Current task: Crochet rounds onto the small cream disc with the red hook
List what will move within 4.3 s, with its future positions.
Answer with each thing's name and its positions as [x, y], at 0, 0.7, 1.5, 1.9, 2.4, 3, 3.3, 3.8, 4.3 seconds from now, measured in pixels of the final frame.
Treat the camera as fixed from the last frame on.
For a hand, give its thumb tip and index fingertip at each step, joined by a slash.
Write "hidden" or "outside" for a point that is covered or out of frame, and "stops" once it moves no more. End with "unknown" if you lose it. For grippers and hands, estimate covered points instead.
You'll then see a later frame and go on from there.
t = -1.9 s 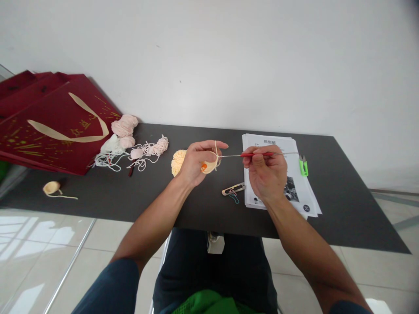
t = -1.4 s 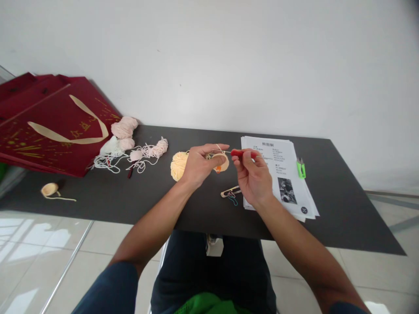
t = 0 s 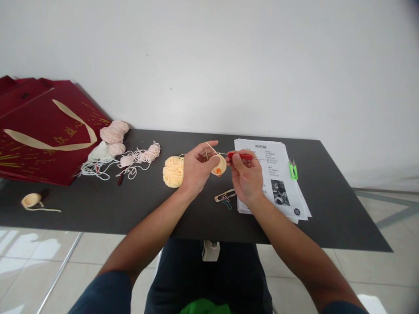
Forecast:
red crochet hook: [240, 156] [241, 156] [249, 160] [243, 168] [235, 175] [238, 167] [247, 157] [250, 160] [239, 155]
cream crocheted disc with orange marker: [219, 165] [216, 166] [215, 163] [215, 162] [214, 158] [217, 159] [220, 165] [213, 165] [217, 163]
left hand: [221, 158]/[218, 143] [219, 159]/[215, 139] [216, 157]/[211, 139] [214, 155]/[209, 140] [212, 150]/[204, 140] [217, 153]/[211, 137] [221, 159]/[217, 141] [216, 158]/[216, 140] [220, 157]/[216, 144]
right hand: [234, 154]/[238, 154] [235, 155]/[242, 154] [236, 159]/[246, 158] [232, 165]/[235, 165] [225, 172]/[224, 168] [227, 164]/[229, 160] [237, 157]/[243, 156] [238, 159]/[246, 159] [234, 154]/[236, 154]

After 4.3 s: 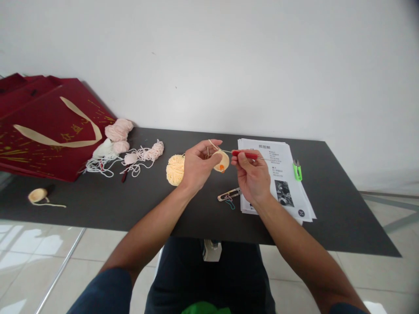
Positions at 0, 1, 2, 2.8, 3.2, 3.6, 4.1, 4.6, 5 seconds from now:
red crochet hook: [244, 154] [246, 154] [246, 156] [241, 156] [242, 156] [248, 156] [252, 158] [246, 166] [240, 175]
cream crocheted disc with orange marker: [221, 161] [215, 161] [209, 163] [221, 162] [222, 165] [221, 164] [220, 164] [218, 160] [216, 160]
left hand: [224, 155]/[221, 143] [223, 155]/[220, 138] [218, 161]/[221, 151] [225, 157]/[223, 141] [225, 159]/[225, 142] [222, 157]/[221, 141] [221, 156]/[219, 141] [216, 154]/[214, 141] [214, 152]/[211, 141]
right hand: [239, 153]/[241, 153] [244, 154]/[247, 153] [248, 153]/[248, 156] [242, 152]/[242, 154] [242, 153]/[242, 155] [249, 153]/[251, 156] [251, 155]/[253, 157] [239, 163]/[243, 163] [228, 175]/[230, 171]

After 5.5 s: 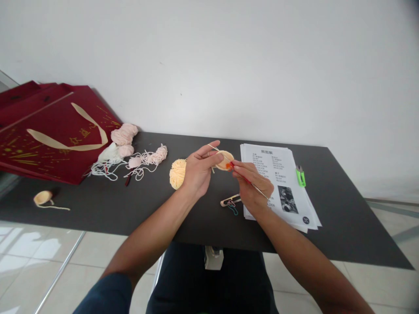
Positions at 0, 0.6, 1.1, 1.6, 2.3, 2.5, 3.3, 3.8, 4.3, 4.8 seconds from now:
red crochet hook: [244, 176] [253, 172] [258, 169] [257, 168] [248, 160] [247, 160] [247, 162] [253, 163] [254, 167] [248, 161]
cream crocheted disc with orange marker: [225, 160] [221, 167] [220, 171] [216, 171] [223, 169] [222, 169] [220, 169] [216, 169] [209, 174] [218, 168]
left hand: [225, 155]/[219, 142] [224, 159]/[221, 144] [224, 163]/[225, 149] [223, 166]/[226, 155] [227, 164]/[226, 156] [227, 162]/[226, 154] [229, 160]/[226, 147] [225, 164]/[226, 149] [217, 170]/[227, 162] [227, 167]/[228, 158]
right hand: [233, 174]/[236, 169] [244, 168]/[245, 169] [248, 166]/[253, 167] [249, 168]/[255, 168] [247, 158]/[249, 158] [246, 157]/[248, 157] [243, 163]/[245, 160] [251, 162]/[255, 161] [250, 167]/[254, 167] [248, 160]/[250, 160]

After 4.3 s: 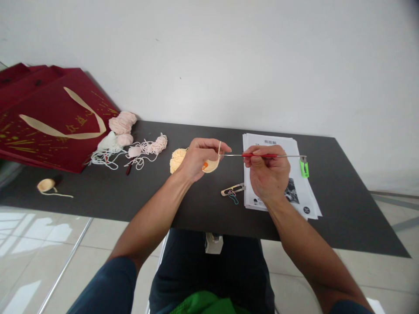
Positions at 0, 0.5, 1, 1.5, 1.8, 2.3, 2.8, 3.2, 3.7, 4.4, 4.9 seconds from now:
red crochet hook: [257, 155] [251, 149] [246, 149] [247, 150] [265, 142] [259, 141] [258, 148] [262, 150] [267, 152] [258, 168] [255, 162]
cream crocheted disc with orange marker: [210, 162] [219, 156] [223, 157] [230, 157] [242, 154] [239, 154] [234, 160] [234, 162] [231, 161] [227, 155] [225, 153]
left hand: [218, 159]/[228, 151] [228, 155]/[230, 147] [231, 152]/[231, 136] [236, 151]/[233, 133] [251, 146]/[248, 124] [247, 149]/[244, 129] [235, 153]/[233, 133] [235, 154]/[233, 134] [232, 153]/[230, 134] [228, 148]/[223, 136] [225, 147]/[221, 136]
right hand: [253, 155]/[257, 155] [251, 148]/[253, 148] [246, 147]/[246, 148] [243, 149]/[247, 147] [265, 140]/[264, 140] [256, 138]/[257, 141] [256, 147]/[258, 147] [260, 150]/[265, 150] [263, 154]/[269, 152] [247, 165]/[248, 164] [246, 159]/[250, 155]

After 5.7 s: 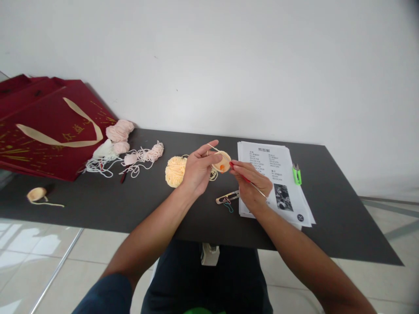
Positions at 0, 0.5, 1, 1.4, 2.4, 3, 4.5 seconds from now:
red crochet hook: [242, 175] [251, 160] [257, 167] [259, 167] [246, 165] [247, 159] [244, 159]
cream crocheted disc with orange marker: [223, 162] [225, 167] [219, 168] [217, 169] [222, 167] stops
left hand: [224, 156]/[218, 142] [228, 162]/[222, 144] [224, 160]/[221, 141] [223, 163]/[224, 146] [228, 159]/[223, 141] [229, 161]/[224, 144] [230, 165]/[229, 159]
right hand: [231, 172]/[233, 168] [246, 161]/[249, 159] [245, 165]/[252, 166] [249, 165]/[256, 166] [244, 164]/[241, 160] [247, 160]/[249, 159] [248, 157]/[248, 159]

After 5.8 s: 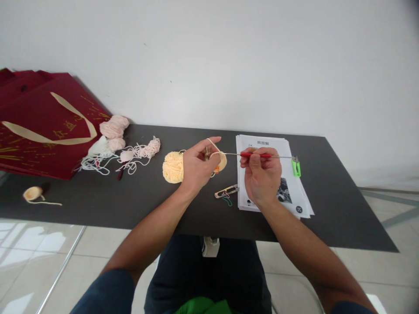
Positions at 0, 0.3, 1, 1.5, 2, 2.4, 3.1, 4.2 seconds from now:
red crochet hook: [253, 155] [253, 157] [238, 171] [242, 163] [253, 158] [256, 157] [246, 152] [244, 153]
left hand: [220, 155]/[221, 138] [219, 154]/[220, 139] [218, 148]/[212, 138] [220, 149]/[216, 134] [219, 153]/[218, 137] [220, 157]/[224, 141] [223, 155]/[224, 148] [224, 154]/[221, 140]
right hand: [255, 152]/[257, 154] [251, 156]/[254, 155] [230, 171]/[229, 165] [234, 164]/[237, 158] [247, 157]/[251, 158] [253, 157]/[256, 156] [246, 150]/[245, 150] [244, 153]/[247, 151]

